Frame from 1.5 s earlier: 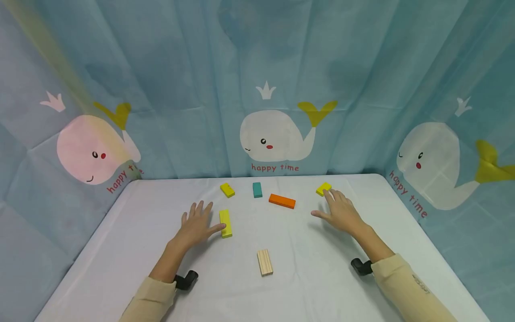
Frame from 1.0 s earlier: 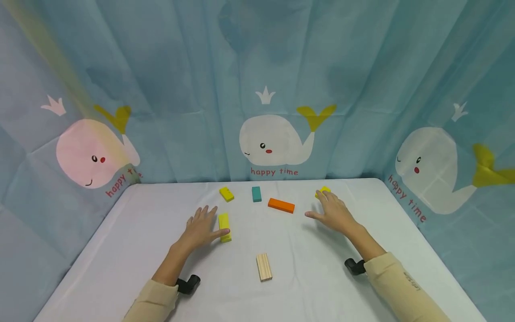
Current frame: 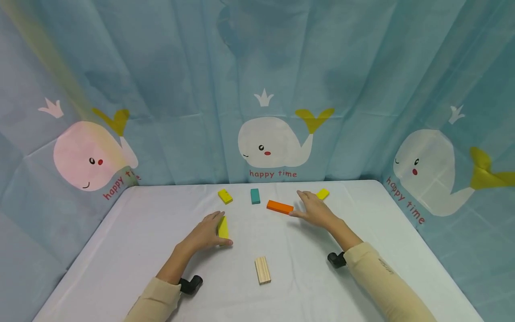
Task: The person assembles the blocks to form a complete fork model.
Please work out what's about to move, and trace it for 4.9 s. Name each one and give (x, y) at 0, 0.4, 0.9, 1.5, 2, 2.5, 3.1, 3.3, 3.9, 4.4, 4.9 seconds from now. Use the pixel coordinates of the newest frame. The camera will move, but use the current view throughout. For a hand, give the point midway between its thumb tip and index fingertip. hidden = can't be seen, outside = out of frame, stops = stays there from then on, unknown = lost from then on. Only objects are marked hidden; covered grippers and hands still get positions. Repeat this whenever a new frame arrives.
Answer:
long yellow block: (224, 230) (224, 230) (224, 230) (224, 230) (224, 229) (227, 230) (230, 231) (236, 230) (257, 230) (270, 233) (272, 232)
right hand: (290, 204) (282, 206) (276, 207) stops

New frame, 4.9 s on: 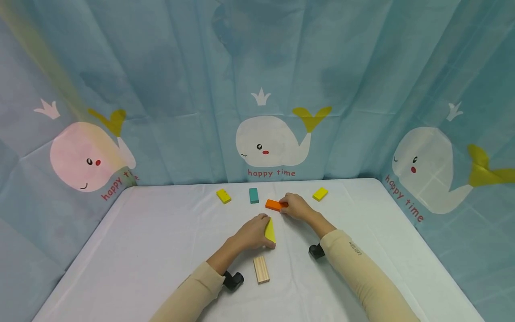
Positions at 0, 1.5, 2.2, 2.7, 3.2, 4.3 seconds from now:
long orange block: (278, 206) (278, 206) (278, 206) (278, 206) (272, 206) (263, 209)
left hand: (268, 234) (264, 233) (263, 230) (263, 230) (263, 229) (259, 224)
right hand: (274, 209) (274, 208) (274, 208) (275, 209) (269, 208) (260, 211)

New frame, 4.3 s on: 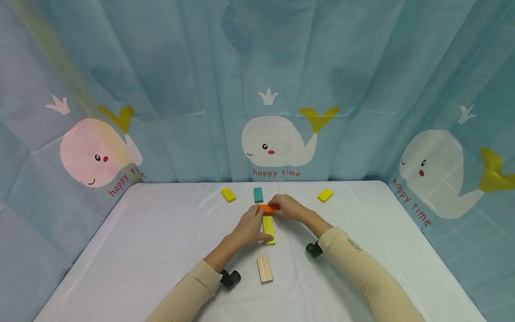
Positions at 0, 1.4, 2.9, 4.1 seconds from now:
right hand: (264, 211) (266, 215) (269, 218) (262, 257)

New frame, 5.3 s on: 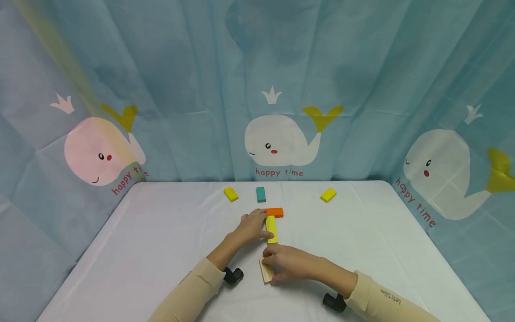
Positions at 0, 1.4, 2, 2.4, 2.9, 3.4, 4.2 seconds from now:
natural wood block: (267, 270) (267, 270) (271, 265) (273, 260) (275, 255) stops
right hand: (262, 277) (263, 278) (266, 271) (268, 267) (269, 261) stops

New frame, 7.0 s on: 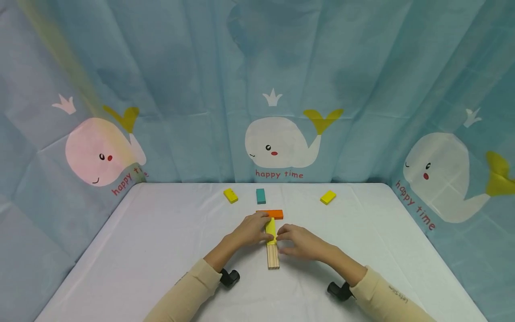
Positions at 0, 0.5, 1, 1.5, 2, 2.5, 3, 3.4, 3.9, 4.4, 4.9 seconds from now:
right hand: (273, 249) (284, 225) (299, 206) (315, 196) (321, 195) (320, 197) stops

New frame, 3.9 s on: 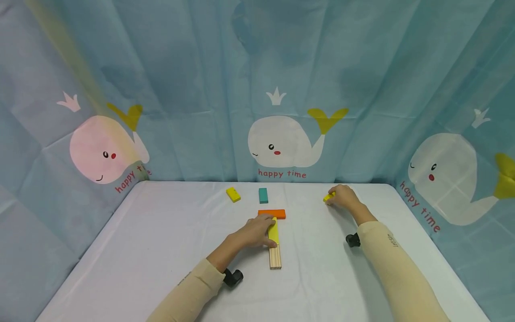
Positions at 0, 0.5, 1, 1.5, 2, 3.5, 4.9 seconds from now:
short yellow block: (330, 196) (330, 196) (329, 198) (320, 195) (307, 193) (284, 198) (283, 201)
right hand: (325, 199) (325, 199) (324, 200) (314, 196) (301, 195) (276, 202) (276, 205)

